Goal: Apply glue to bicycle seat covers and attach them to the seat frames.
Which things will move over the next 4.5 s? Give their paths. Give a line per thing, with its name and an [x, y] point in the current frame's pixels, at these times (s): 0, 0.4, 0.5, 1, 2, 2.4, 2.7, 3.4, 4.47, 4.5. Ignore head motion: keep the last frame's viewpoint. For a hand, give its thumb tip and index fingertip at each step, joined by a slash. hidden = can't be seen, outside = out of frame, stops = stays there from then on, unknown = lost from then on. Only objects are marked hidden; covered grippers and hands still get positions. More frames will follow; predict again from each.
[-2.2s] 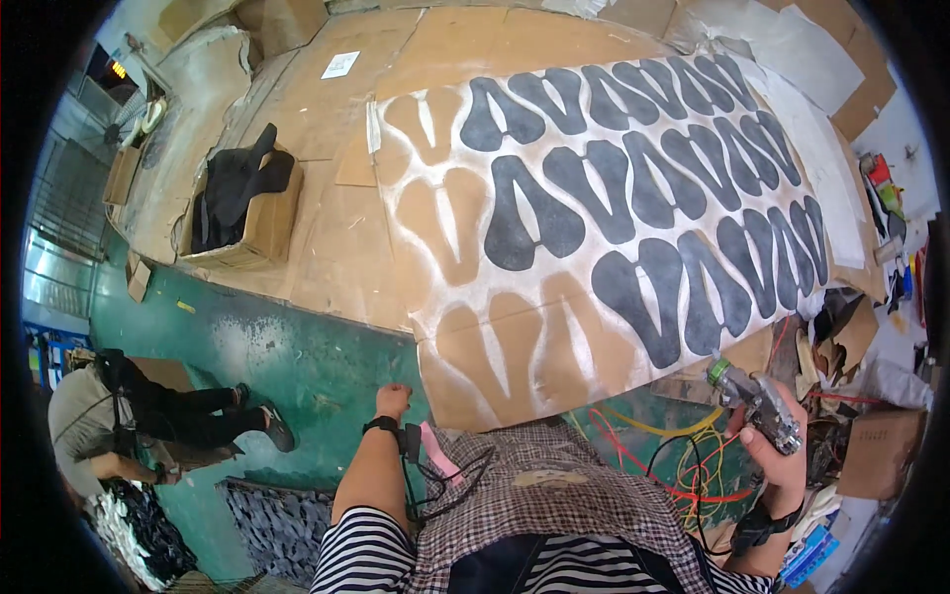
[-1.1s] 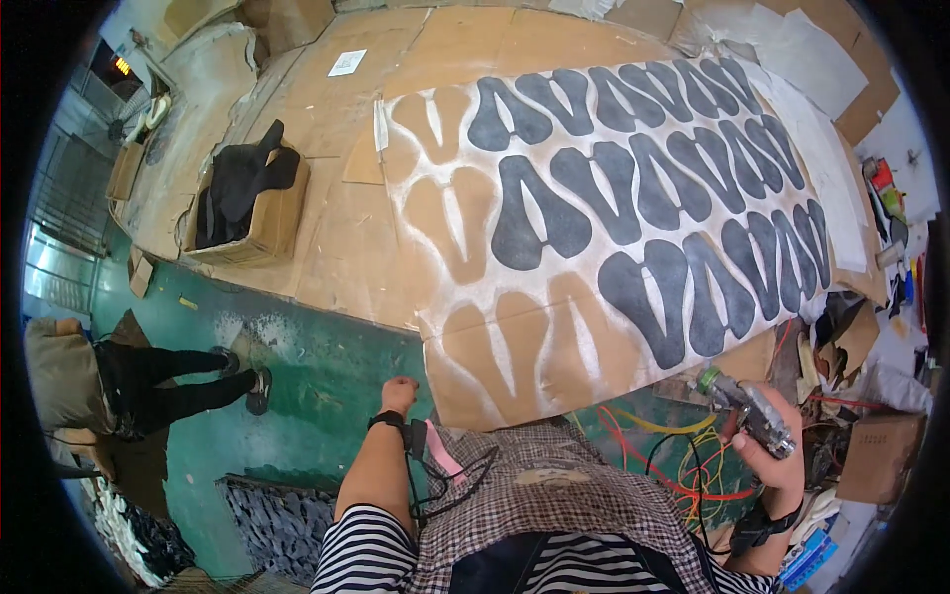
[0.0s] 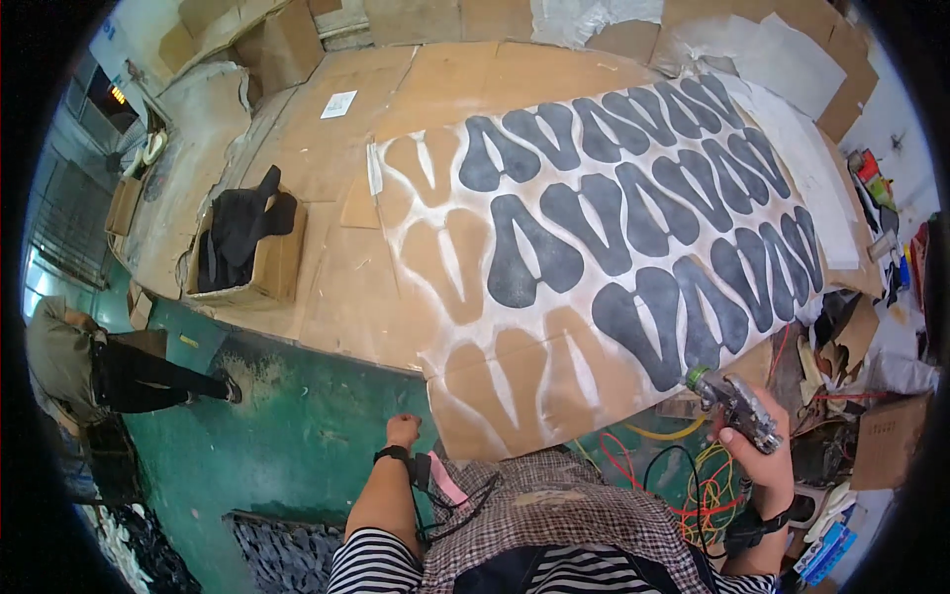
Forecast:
metal spray gun with green nozzle: [738, 407] [733, 376] [735, 383] [755, 414] [726, 382] [720, 410] [725, 421] [720, 424] [724, 366] [724, 364]
left hand: [416, 417]/[416, 420] [415, 418]/[415, 421] [413, 419]/[413, 422] [415, 416]/[414, 416] [413, 423]/[414, 427] [413, 422]/[413, 425] [417, 422]/[417, 425] [418, 422]/[418, 425] [391, 383]/[392, 384] [387, 372]/[386, 372]
right hand: [721, 433]/[726, 385] [717, 399]/[723, 349] [719, 405]/[726, 357] [737, 437]/[747, 390] [711, 413]/[718, 356] [707, 439]/[713, 388] [713, 451]/[718, 403] [710, 454]/[712, 406] [711, 383]/[719, 344] [712, 385]/[719, 350]

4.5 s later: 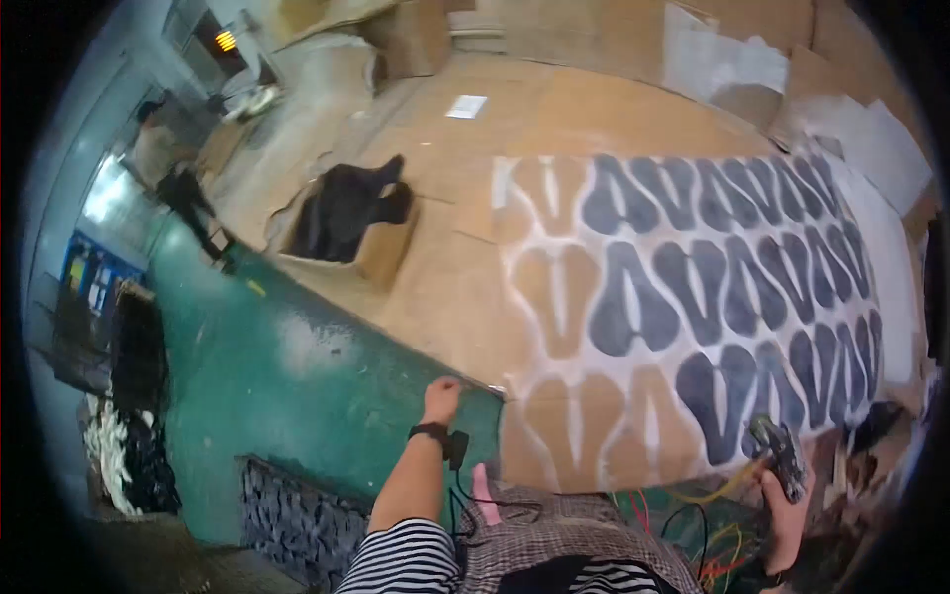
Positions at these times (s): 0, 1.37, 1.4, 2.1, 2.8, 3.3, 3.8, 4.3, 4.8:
metal spray gun with green nozzle: [778, 454] [666, 480] [666, 483] [673, 500] [603, 529] [626, 535] [682, 481] [699, 464] [726, 482]
black bicycle seat cover: hidden hidden hidden [378, 245] [590, 506] [579, 492] [629, 433] [634, 427] [638, 431]
black bicycle seat cover: [374, 198] [375, 256] [387, 267] [486, 281] stops
left hand: [458, 381]/[456, 381] [331, 202]/[332, 208] [345, 206]/[344, 215] [370, 182]/[377, 200] [586, 498]/[602, 496] [563, 463]/[572, 459] [626, 375]/[628, 371] [637, 362]/[637, 359] [637, 364]/[637, 347]
right hand: [764, 471]/[777, 440] [650, 497]/[660, 460] [653, 501]/[662, 464] [661, 522]/[672, 488] [599, 544]/[595, 514] [623, 551]/[625, 521] [677, 493]/[675, 478] [692, 477]/[689, 466] [720, 498]/[721, 481]

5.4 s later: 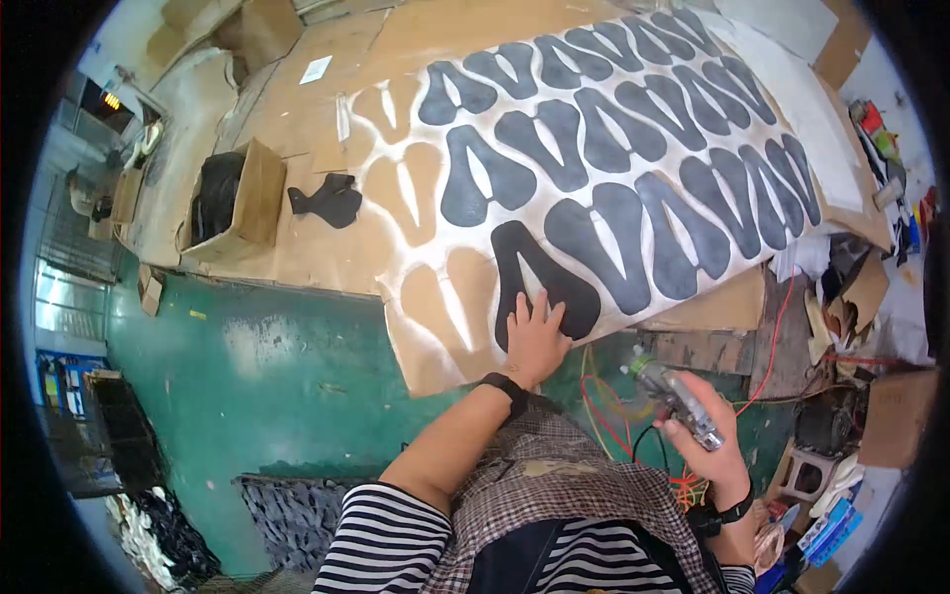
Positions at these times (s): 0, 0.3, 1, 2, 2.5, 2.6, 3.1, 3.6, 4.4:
metal spray gun with green nozzle: [674, 396] [698, 426] [739, 449] [751, 391] [737, 412] [744, 402] [732, 433] [768, 416] [783, 409]
left hand: [566, 340]/[561, 304] [567, 338]/[561, 303] [577, 361]/[571, 328] [581, 370]/[574, 337] [582, 390]/[578, 366] [569, 398]/[564, 379] [449, 444]/[448, 445] [461, 426]/[461, 425] [541, 350]/[541, 336]
right hand: [667, 431]/[674, 379] [687, 448]/[695, 400] [724, 470]/[731, 422] [740, 423]/[740, 371] [728, 445]/[730, 398] [732, 438]/[733, 389] [728, 457]/[727, 413] [755, 448]/[756, 401] [770, 442]/[774, 395]

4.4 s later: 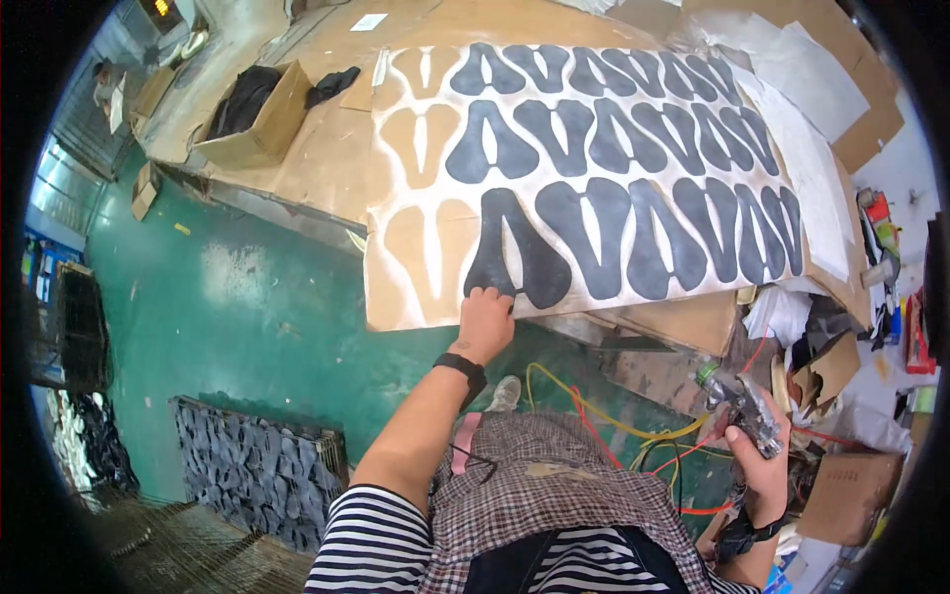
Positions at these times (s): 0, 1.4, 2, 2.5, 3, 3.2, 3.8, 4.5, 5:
metal spray gun with green nozzle: [741, 404] [718, 440] [728, 447] [723, 432] [717, 416] [707, 414] [718, 421] [660, 495] [667, 528]
left hand: [506, 316]/[509, 303] outside outside outside outside outside [442, 418]/[430, 413] [350, 424]/[352, 424] [357, 415]/[359, 416]
right hand: [724, 434]/[732, 390] [706, 464]/[713, 422] [712, 467]/[721, 425] [710, 456]/[718, 409] [704, 440]/[710, 392] [693, 442]/[702, 386] [698, 449]/[710, 396] [644, 518]/[659, 470] [645, 551]/[668, 502]

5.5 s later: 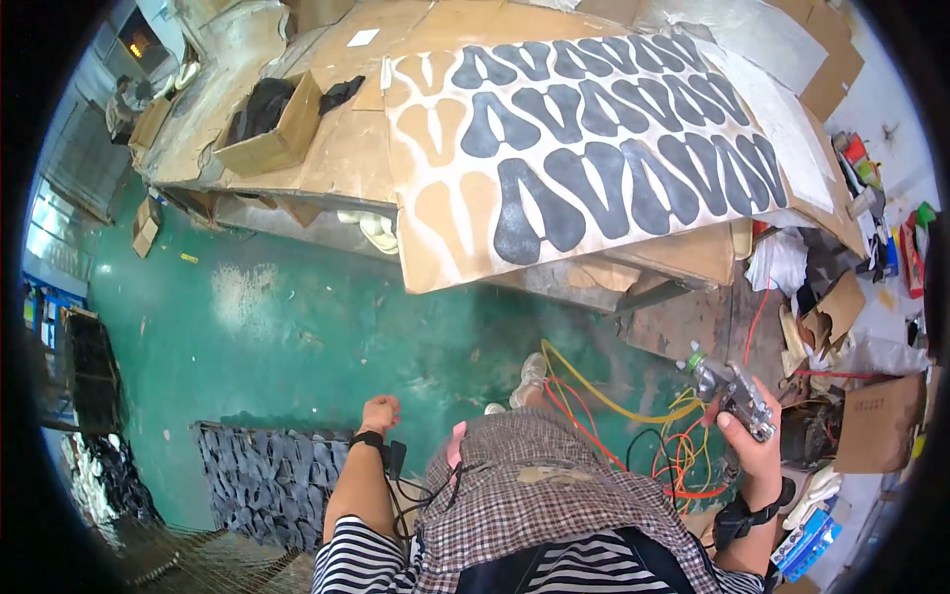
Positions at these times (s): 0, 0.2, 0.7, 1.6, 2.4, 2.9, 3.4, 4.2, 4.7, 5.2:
metal spray gun with green nozzle: [732, 392] [736, 388] [738, 384] [728, 362] [713, 403] [748, 395] [707, 395] [689, 327] [666, 284] [488, 259]
left hand: [394, 401]/[396, 402] [393, 400]/[395, 400] [401, 391]/[402, 392] [404, 387]/[405, 389] [398, 390]/[400, 391] [397, 387]/[399, 389] [396, 382]/[398, 384] [367, 345]/[369, 346] [334, 280]/[337, 281] [341, 146]/[340, 148]
right hand: [720, 419]/[723, 371] [722, 414]/[728, 367] [725, 405]/[731, 362] [714, 386]/[719, 341] [700, 430]/[704, 383] [733, 415]/[741, 377] [691, 422]/[700, 373] [675, 343]/[684, 303] [649, 302]/[660, 274] [471, 264]/[490, 258]

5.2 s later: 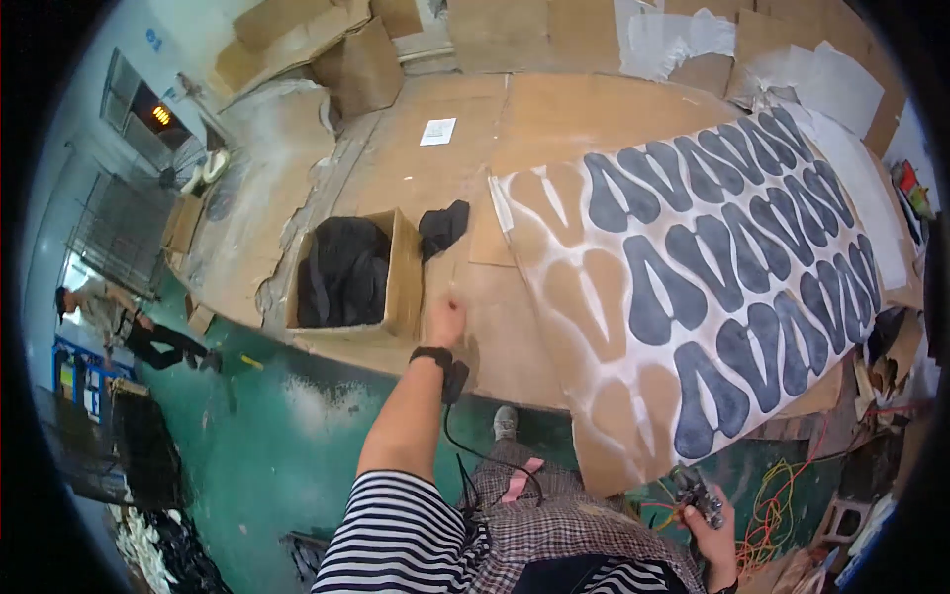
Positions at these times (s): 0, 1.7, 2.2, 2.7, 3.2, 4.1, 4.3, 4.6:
metal spray gun with green nozzle: [696, 496] [647, 454] [647, 424] [684, 383] [673, 301] [695, 290] [697, 278] [688, 296]
black bicycle seat cover: [442, 227] [525, 123] [545, 194] stops
left hand: [457, 307]/[454, 307] [536, 145]/[537, 140] [570, 235]/[569, 231] [565, 243]/[565, 240] [578, 268]/[577, 242] stops
right hand: [685, 508]/[692, 488] [630, 471]/[644, 444] [632, 443]/[642, 416] [675, 400]/[686, 376] [660, 321]/[673, 286] [683, 296]/[695, 281] [682, 287]/[695, 272] [674, 305]/[687, 284]

